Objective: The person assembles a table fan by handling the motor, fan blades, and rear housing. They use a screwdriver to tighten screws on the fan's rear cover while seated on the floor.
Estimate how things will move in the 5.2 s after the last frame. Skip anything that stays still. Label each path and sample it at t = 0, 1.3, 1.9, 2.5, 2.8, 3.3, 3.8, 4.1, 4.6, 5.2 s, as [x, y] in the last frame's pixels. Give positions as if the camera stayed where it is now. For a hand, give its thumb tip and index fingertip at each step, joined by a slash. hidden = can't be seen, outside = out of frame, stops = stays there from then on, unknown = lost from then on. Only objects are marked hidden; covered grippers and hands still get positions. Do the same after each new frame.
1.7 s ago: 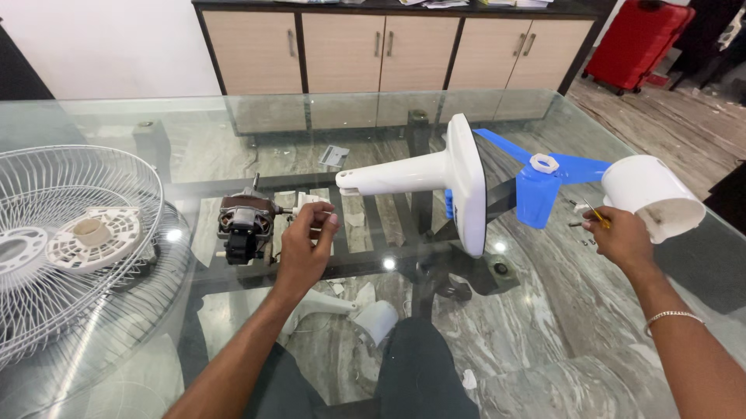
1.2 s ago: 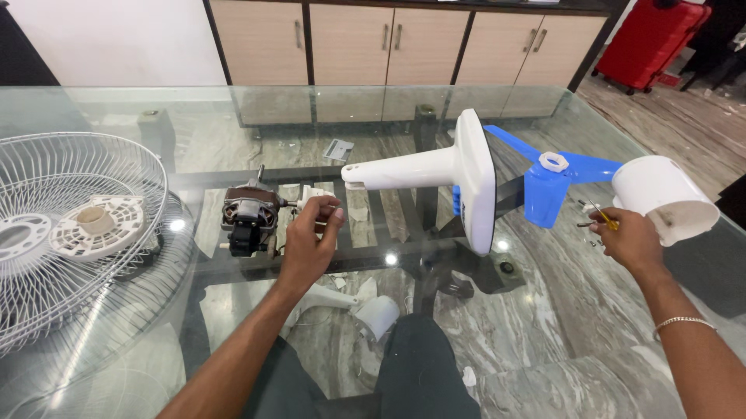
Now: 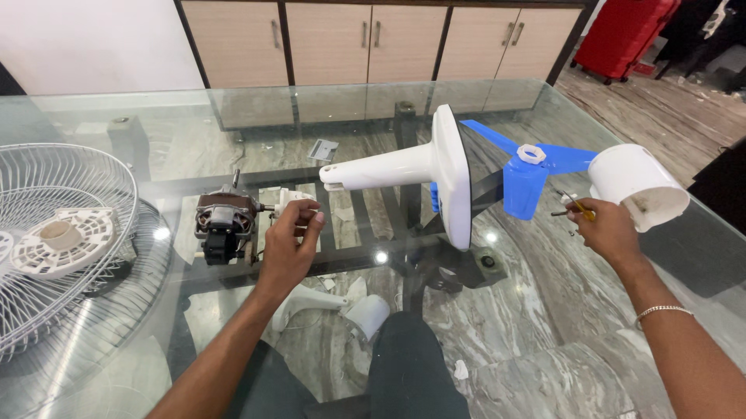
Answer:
yellow-handled screwdriver: [583, 209] [491, 151] [386, 212] [404, 239] [397, 237] [412, 254] stops
metal fan motor: [226, 222] [226, 222] [226, 222] [226, 222] [226, 222] [226, 222] [226, 228] [226, 225] [219, 186] [162, 185]
left hand: [321, 216]/[319, 208] [293, 219]/[287, 201] [284, 228]/[277, 206] [210, 213]/[193, 192] [162, 206]/[130, 189] [253, 256]/[182, 219] [230, 252]/[191, 238] [232, 249]/[201, 237] [222, 226]/[171, 188] [167, 208]/[130, 192]
right hand: [567, 215]/[568, 209] [486, 141]/[462, 134] [377, 213]/[376, 207] [393, 246]/[407, 241] [387, 240]/[402, 225] [293, 217]/[312, 179] [271, 221]/[271, 216] [273, 220]/[270, 217] [266, 185]/[247, 163] [207, 172]/[207, 169]

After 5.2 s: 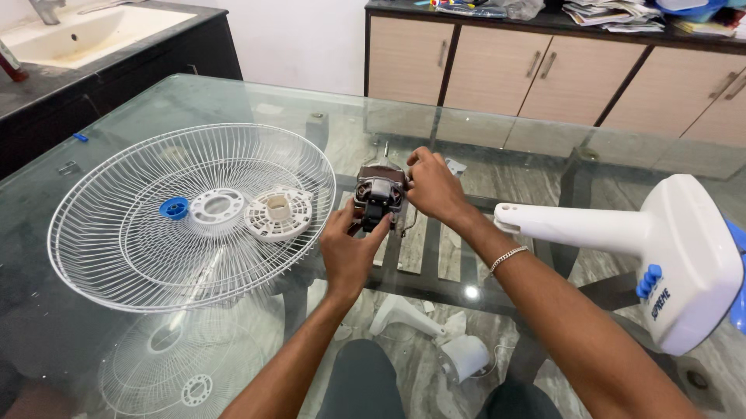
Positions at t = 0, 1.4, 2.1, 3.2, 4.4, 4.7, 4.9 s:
metal fan motor: [380, 194] [371, 197] [389, 205] [405, 208] stops
white fan base with stand: [677, 256] [677, 256] [677, 256] [677, 256] [667, 238] [582, 223] [542, 224]
left hand: [387, 218]/[360, 196] [376, 219]/[357, 205] [383, 238]/[375, 214] [527, 257]/[507, 210] [543, 212]/[507, 160] [555, 262]/[509, 190] [552, 313]/[523, 213]
right hand: [409, 189]/[409, 186] [421, 192]/[419, 181] [441, 219]/[447, 196] [620, 261]/[627, 244] outside [654, 251]/[659, 250] [594, 247]/[598, 247]

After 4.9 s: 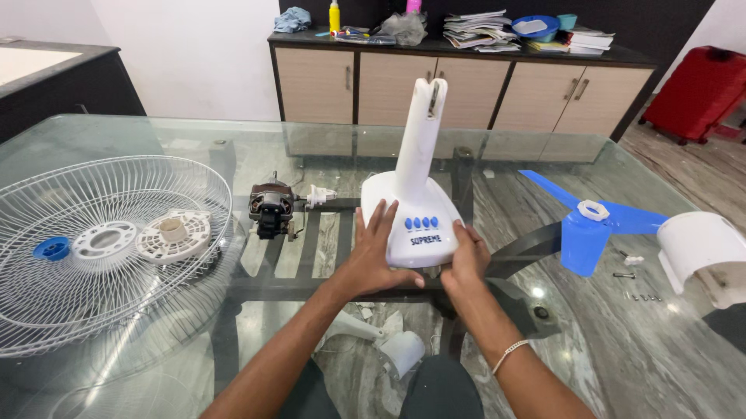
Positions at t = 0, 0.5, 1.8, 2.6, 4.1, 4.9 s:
yellow-handled screwdriver: hidden hidden [480, 230] [458, 232] [463, 239] [474, 233]
white fan base with stand: [411, 212] [390, 219] [395, 218] [389, 218] [391, 213] [411, 197]
left hand: [420, 283]/[388, 203] [393, 278]/[354, 206] [369, 241]/[362, 239] [374, 243]/[342, 212] [373, 249]/[351, 209] [382, 194]/[362, 192]
right hand: [457, 225]/[462, 226] [429, 237]/[433, 231] [482, 234]/[479, 236] [446, 228]/[447, 220] [448, 230]/[442, 210] [461, 219]/[475, 188]

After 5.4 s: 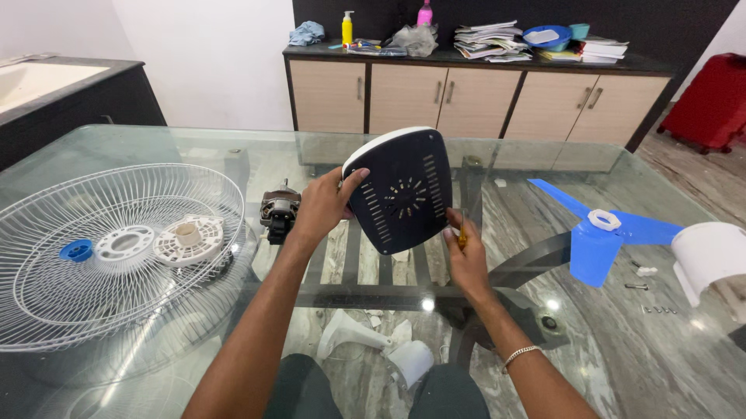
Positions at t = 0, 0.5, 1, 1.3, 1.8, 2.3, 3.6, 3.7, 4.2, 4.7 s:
yellow-handled screwdriver: [462, 237] [470, 232] [478, 227] [487, 223] [498, 224] [405, 267] [413, 214] [408, 205] [397, 213] [394, 204]
white fan base with stand: [400, 191] [401, 190] [409, 208] [415, 208] [413, 206] [409, 209] [416, 216] [415, 216] [417, 211] [418, 210]
left hand: [365, 171]/[359, 179] [350, 187]/[358, 199] [351, 220]/[353, 226] [337, 212]/[327, 200] [327, 218]/[327, 194] [366, 212]/[346, 168] [379, 216]/[366, 170] [377, 214]/[362, 173] [384, 221]/[359, 169] [386, 224]/[360, 172]
right hand: [447, 228]/[454, 205] [455, 229]/[470, 217] [461, 222]/[467, 212] [470, 218]/[478, 205] [485, 208]/[487, 196] [402, 261]/[394, 235] [408, 223]/[406, 209] [405, 214]/[403, 198] [395, 216]/[396, 204] [396, 214]/[393, 207]

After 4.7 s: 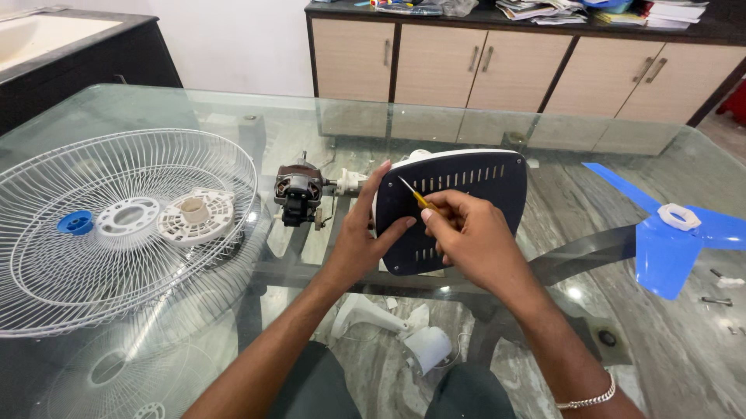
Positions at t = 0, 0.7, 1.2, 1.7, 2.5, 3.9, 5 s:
left hand: [412, 223]/[385, 161] [411, 223]/[386, 161] [401, 214]/[393, 168] [405, 218]/[397, 165] [410, 219]/[402, 168] stops
right hand: [425, 215]/[421, 205] [417, 220]/[413, 211] [420, 218]/[417, 230] [424, 215]/[411, 237] [422, 220]/[418, 218] [428, 214]/[430, 221] [418, 224]/[425, 215]

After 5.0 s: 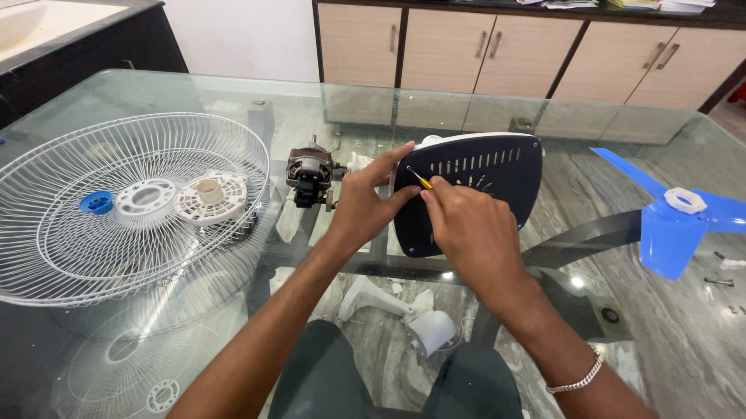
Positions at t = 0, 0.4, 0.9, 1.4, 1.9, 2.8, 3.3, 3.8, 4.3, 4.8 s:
right hand: [425, 197]/[433, 189] [430, 198]/[434, 180] [441, 181]/[442, 180] [435, 183]/[436, 187] [426, 194]/[435, 198] [446, 176]/[431, 187] [437, 188]/[425, 205] [427, 195]/[423, 204] [427, 201]/[432, 192] [435, 192]/[432, 204]

